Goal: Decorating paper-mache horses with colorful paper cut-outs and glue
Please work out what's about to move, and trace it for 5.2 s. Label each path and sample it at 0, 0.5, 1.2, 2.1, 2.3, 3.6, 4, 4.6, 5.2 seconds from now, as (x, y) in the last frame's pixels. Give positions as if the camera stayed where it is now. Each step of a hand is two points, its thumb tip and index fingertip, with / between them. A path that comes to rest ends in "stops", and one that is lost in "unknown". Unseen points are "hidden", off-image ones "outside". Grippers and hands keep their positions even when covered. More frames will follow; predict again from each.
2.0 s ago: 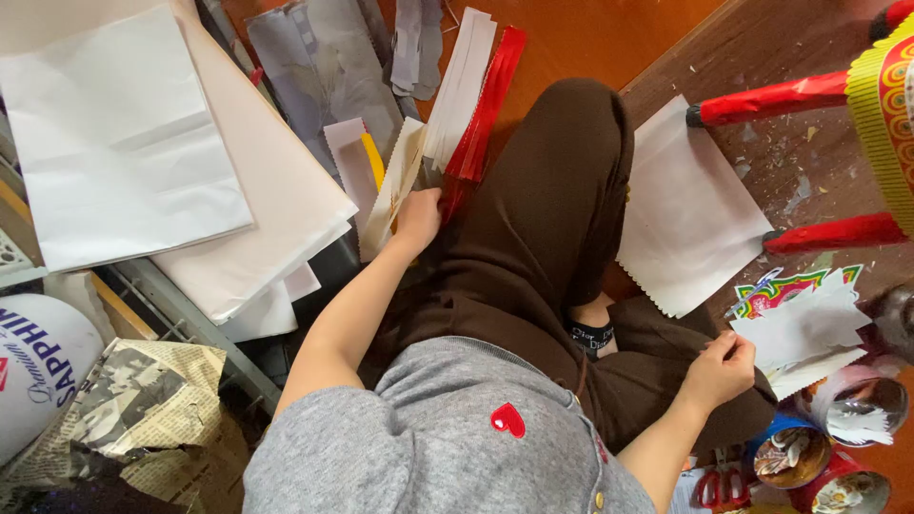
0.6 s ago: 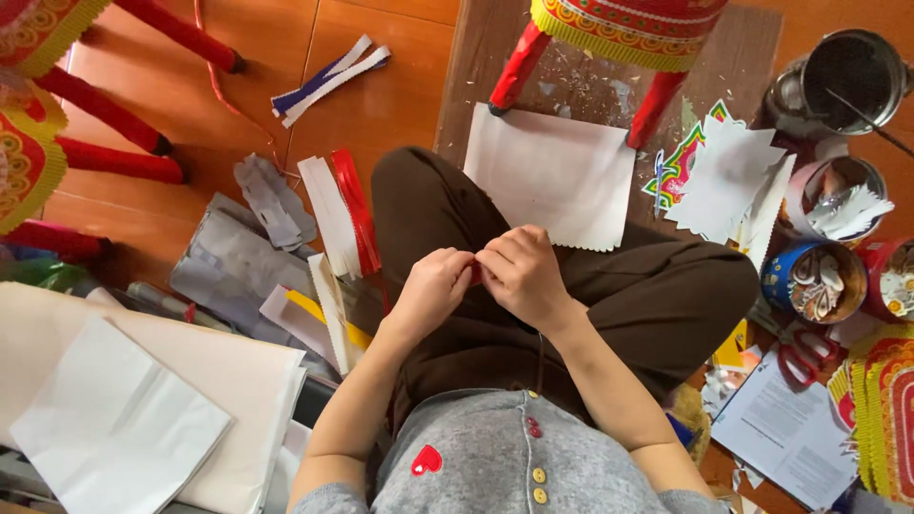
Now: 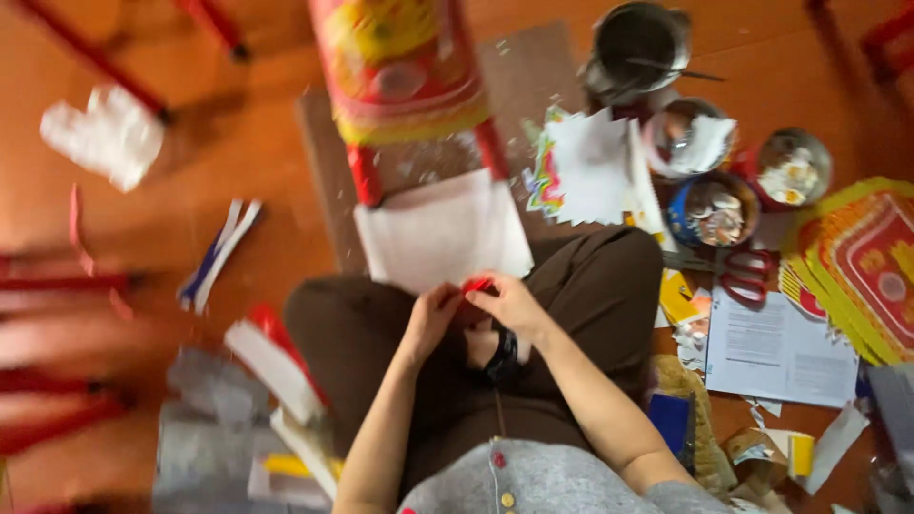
red paper horse ear: (477, 286) (477, 254) (453, 234) (490, 265) (489, 313) (421, 307) (441, 292) stops
dark-handled glue brush: hidden (625, 86) (592, 54) hidden hidden hidden hidden hidden hidden
left hand: (461, 298)/(464, 294) (473, 256)/(481, 259) (449, 246)/(456, 252) (477, 275)/(482, 279) (484, 310)/(493, 310) (417, 319)/(424, 314) (437, 302)/(445, 305) stops
right hand: (464, 297)/(461, 286) (480, 265)/(482, 236) (578, 58)/(596, 42) (537, 209)/(524, 188) (503, 328)/(493, 311) (663, 294)/(665, 297) (731, 359)/(732, 363) (818, 464)/(813, 461) (791, 496)/(798, 469)

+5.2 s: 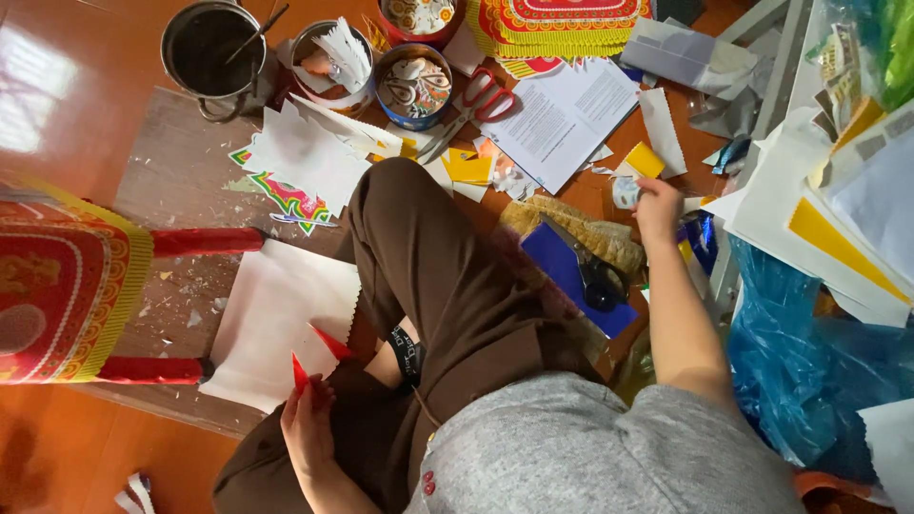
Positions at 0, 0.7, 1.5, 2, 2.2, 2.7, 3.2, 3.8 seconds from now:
red paper horse ear: (300, 374) (421, 293) (434, 296) (395, 286) (385, 287) (391, 293) (401, 290) (381, 308)
small banknote-like paper: (626, 191) (432, 284) (447, 310) (498, 274) (580, 298) (593, 360) hidden hidden
small gold foil triangle: hidden hidden (461, 291) (457, 288) (457, 288) (457, 288) (442, 294) hidden
left hand: (307, 383)/(317, 376) (409, 310)/(417, 288) (434, 313)/(445, 307) (407, 304)/(417, 291) (396, 297)/(405, 282) (401, 300)/(410, 285) (399, 299)/(413, 295) (407, 319)/(393, 318)
right hand: (648, 201)/(634, 180) (468, 253)/(443, 259) (470, 268)/(455, 281) (536, 236)/(525, 247) (590, 263)/(593, 273) (472, 280)/(465, 278) (439, 287)/(435, 282) (409, 303)/(407, 307)

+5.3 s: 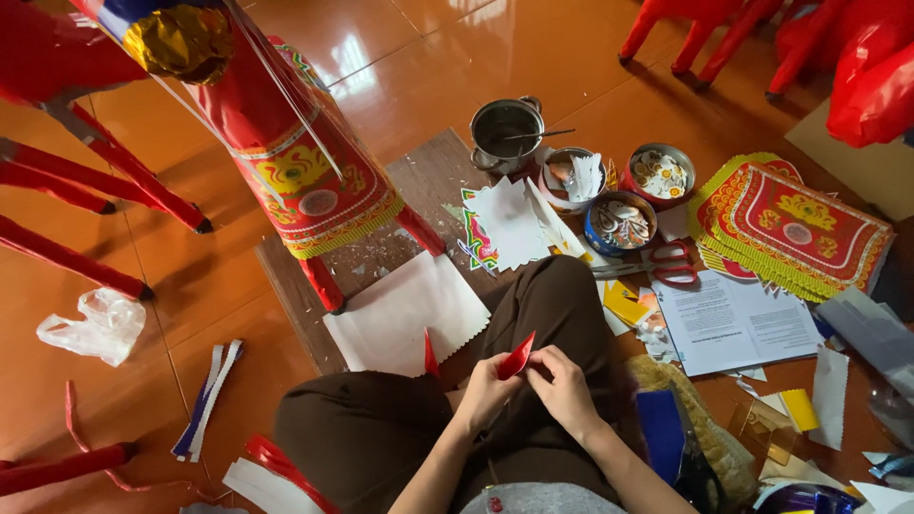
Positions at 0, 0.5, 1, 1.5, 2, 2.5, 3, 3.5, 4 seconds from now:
red paper horse ear: (516, 357) (513, 360) (510, 358) (485, 343) (481, 350) (468, 342) (480, 357) (489, 366) (500, 369)
small gold foil triangle: hidden hidden hidden hidden hidden (496, 353) (495, 363) (504, 379) hidden
left hand: (515, 382)/(525, 374) (522, 376)/(523, 370) (524, 377)/(523, 368) (512, 351)/(509, 343) (505, 358)/(500, 349) (496, 350)/(491, 349) (496, 371)/(486, 348) (497, 382)/(497, 364) (502, 380)/(501, 372)
right hand: (529, 368)/(525, 365) (527, 367)/(532, 368) (530, 366)/(531, 364) (529, 348)/(522, 344) (512, 345)/(511, 343) (502, 362)/(497, 358) (496, 367)/(493, 356) (502, 367)/(510, 361) (487, 366)/(488, 365)

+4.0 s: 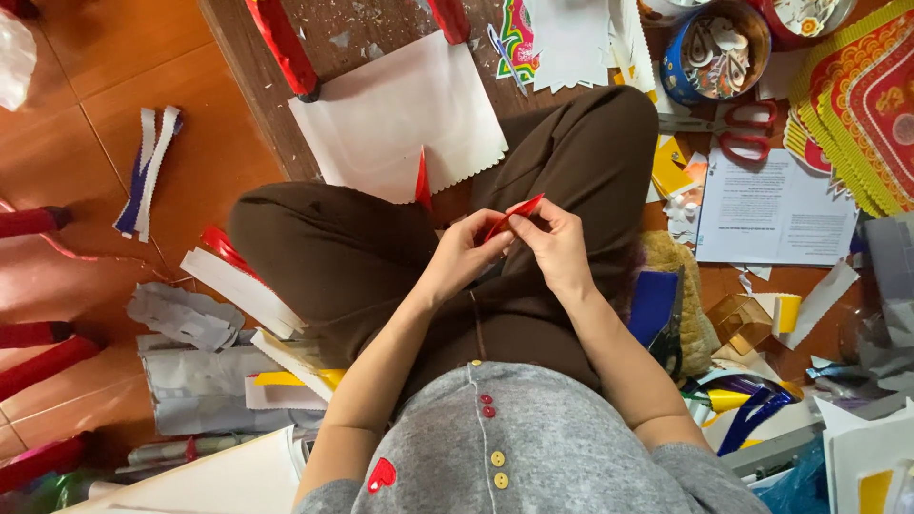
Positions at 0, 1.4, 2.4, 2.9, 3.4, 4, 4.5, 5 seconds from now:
red paper horse ear: (511, 218) (506, 215) (471, 187) stops
red paper horse ear: (423, 180) (423, 180) (423, 161) (409, 119) (423, 119) (467, 213) (495, 273) (539, 279)
left hand: (513, 235)/(513, 224) (495, 220)/(499, 226) (430, 175)/(416, 169) (418, 141)/(416, 144) (416, 140)/(426, 137) (459, 223)/(477, 221) (482, 263)/(497, 248) (498, 275)/(512, 262)
right hand: (501, 216)/(502, 214) (500, 214)/(498, 206) (540, 115)/(530, 105) outside outside (484, 227)/(473, 222) (512, 271)/(508, 273) (573, 282)/(568, 287)

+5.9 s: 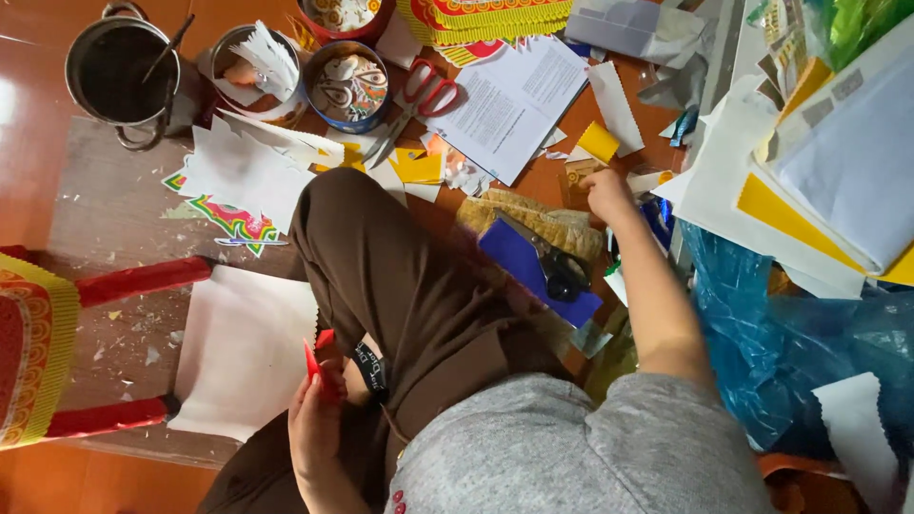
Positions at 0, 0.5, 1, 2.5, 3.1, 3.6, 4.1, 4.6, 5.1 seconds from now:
red paper horse ear: (313, 364) (314, 359) (302, 362) (298, 376) (305, 376) (317, 369) (315, 375) (295, 393) (275, 388)
small gold foil triangle: hidden hidden (492, 180) (297, 361) (304, 364) (316, 358) (314, 371) (291, 383) (276, 382)
left hand: (321, 374)/(332, 367) (321, 372)/(334, 358) (307, 377)/(316, 361) (315, 379)/(317, 379) (313, 384)/(325, 380) (323, 385)/(332, 380) (326, 388)/(337, 381) (271, 422)/(256, 409) (310, 410)/(298, 389)
right hand: (599, 190)/(578, 187) (588, 199)/(572, 188) (509, 185)/(496, 171) (299, 380)/(292, 363) (290, 393)/(292, 389) (308, 379)/(312, 374) (300, 348)/(295, 350) (296, 362)/(274, 344) (288, 333)/(281, 335)

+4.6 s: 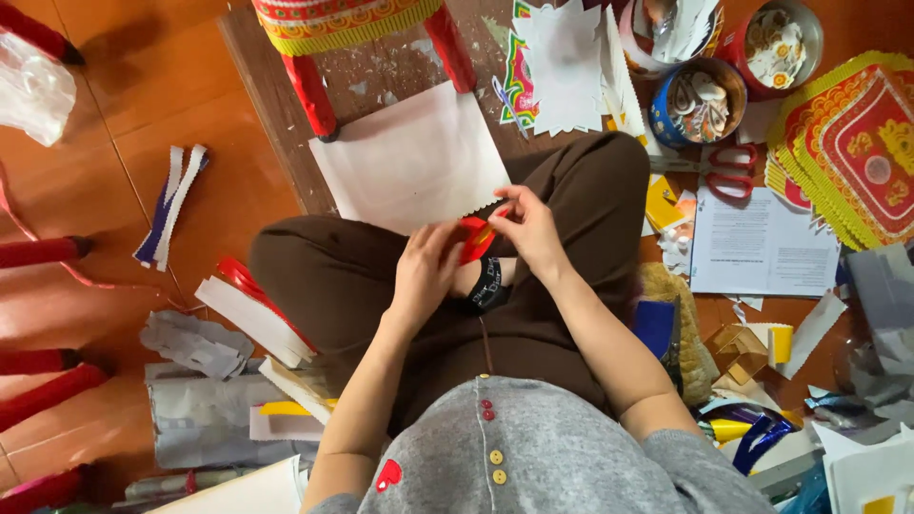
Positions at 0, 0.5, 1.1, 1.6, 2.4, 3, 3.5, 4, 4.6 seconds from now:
red paper horse ear: (471, 224) (475, 222) (462, 218) (451, 214) (459, 208) (443, 211) stops
red paper horse ear: (477, 241) (452, 218) (408, 200) (415, 205) (448, 224) (433, 185) stops
small gold foil triangle: (484, 233) (457, 216) (411, 199) (415, 203) hidden hidden hidden hidden hidden
left hand: (459, 241)/(460, 222) (449, 258)/(463, 237) (424, 220)/(432, 212) (426, 200)/(425, 193) (448, 231)/(442, 225) (447, 211)/(448, 207) stops
right hand: (489, 222)/(493, 193) (485, 193)/(478, 189) (462, 223)/(460, 213) (451, 214)/(448, 209) (465, 207)/(450, 190) outside outside outside outside

